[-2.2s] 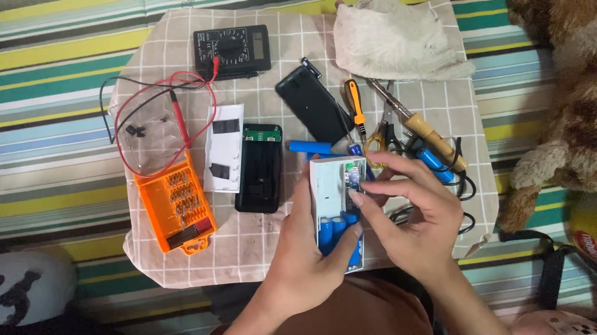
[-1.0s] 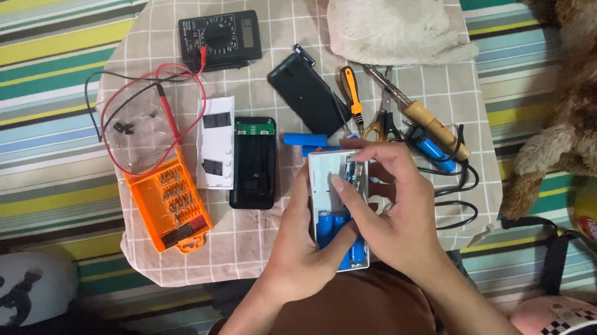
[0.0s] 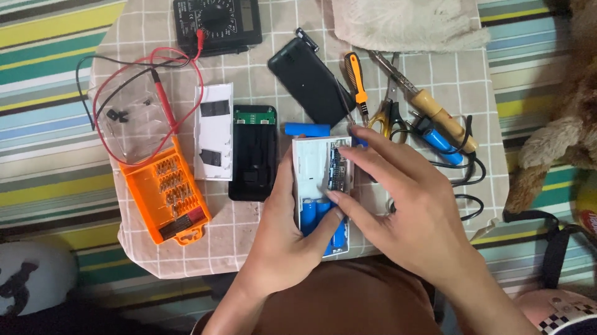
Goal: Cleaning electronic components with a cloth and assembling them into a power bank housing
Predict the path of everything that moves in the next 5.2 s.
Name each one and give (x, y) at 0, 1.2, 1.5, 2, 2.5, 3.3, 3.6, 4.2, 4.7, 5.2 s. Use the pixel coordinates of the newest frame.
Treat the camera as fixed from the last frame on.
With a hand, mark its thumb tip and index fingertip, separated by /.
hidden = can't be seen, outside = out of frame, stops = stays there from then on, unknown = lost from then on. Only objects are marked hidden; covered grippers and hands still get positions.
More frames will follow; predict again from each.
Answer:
white power bank housing: (322, 195) (319, 196) (322, 195) (325, 194) (339, 203) (340, 201) (344, 207) (342, 203) (344, 204) (341, 197)
small circuit board with USB ports: (338, 168) (362, 182) (357, 165) (365, 178) (386, 202) (372, 190) (370, 194) (365, 201) (369, 197) (363, 179)
blue cylindrical battery: (309, 221) (306, 221) (310, 221) (312, 228) (323, 235) (327, 236) (329, 237) (334, 240) (336, 239) (334, 232)
left hand: (339, 203)/(315, 139) (343, 205)/(316, 142) (347, 204)/(318, 142) (347, 215)/(305, 148) (352, 228)/(321, 176) (356, 225)/(320, 176) (356, 225)/(322, 187) (365, 231)/(329, 175) (372, 228)/(323, 167) (364, 219)/(322, 155)
right hand: (334, 194)/(341, 150) (360, 188)/(369, 179) (366, 169)/(386, 181) (381, 182)/(397, 194) (372, 207)/(382, 189) (366, 188)/(388, 182) (367, 194)/(394, 191) (372, 182)/(397, 180) (366, 213)/(394, 173) (365, 186)/(376, 179)

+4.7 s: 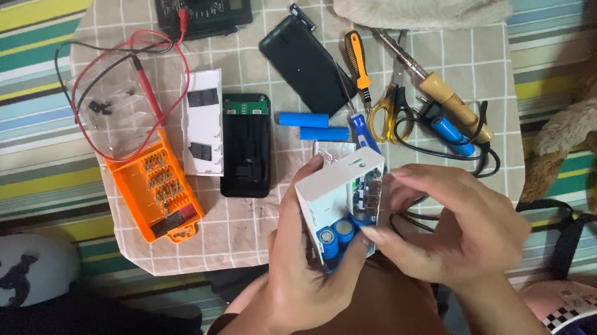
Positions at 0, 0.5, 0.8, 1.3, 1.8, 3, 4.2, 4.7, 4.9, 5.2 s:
white power bank housing: (339, 207) (336, 197) (356, 211) (357, 202) (339, 182) (330, 201) (327, 198) (299, 164) (294, 162) (306, 162)
small circuit board with USB ports: (367, 198) (362, 177) (361, 176) (359, 176) (357, 175) (349, 166) (345, 164) (309, 127) (303, 126) (319, 130)
blue cylindrical battery: (329, 246) (328, 236) (329, 231) (331, 223) (333, 216) (316, 221) (314, 225) (296, 203) (293, 203) (303, 199)
left hand: (369, 233)/(316, 164) (362, 223)/(315, 150) (360, 235)/(334, 192) (361, 212)/(334, 190) (357, 206)/(329, 153) (354, 187)/(330, 150) (355, 189)/(332, 147) (321, 150)/(307, 122) (311, 147)/(299, 121) (307, 139)/(304, 118)
right hand: (363, 217)/(396, 171) (363, 185)/(376, 178) (376, 202)/(377, 183) (374, 183)/(376, 171) (359, 159)/(370, 173) (350, 164)/(339, 139) (355, 161)/(351, 125) (320, 224)/(325, 171) (316, 229)/(320, 162) (323, 229)/(327, 157)

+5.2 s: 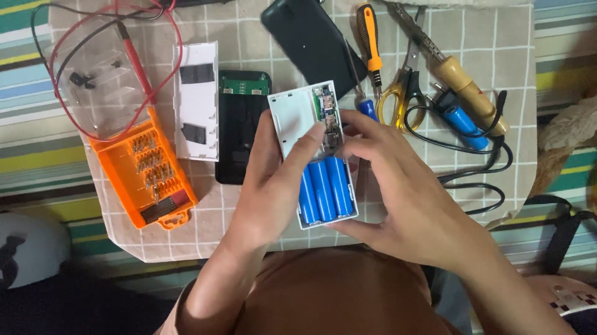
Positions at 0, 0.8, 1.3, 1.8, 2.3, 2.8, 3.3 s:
white power bank housing: (312, 154) (330, 150) (351, 161) (339, 179) (330, 186) (343, 182) (330, 186)
small circuit board with USB ports: (328, 119) (350, 108) (380, 128) (361, 150) (349, 154) (365, 152) (352, 154)
blue cylindrical battery: (307, 195) (319, 192) (332, 201) (318, 213) (302, 225) (315, 216) (309, 225)
left hand: (315, 129)/(311, 105) (322, 149)/(318, 101) (334, 211)/(332, 170) (322, 246)/(312, 240) (305, 270)/(299, 260) (328, 247)/(323, 228) (337, 266)/(310, 195)
right hand: (327, 226)/(337, 151) (332, 220)/(345, 149) (348, 215)/(372, 169) (329, 237)/(351, 186) (325, 251)/(344, 188) (331, 245)/(359, 190) (327, 247)/(346, 188)

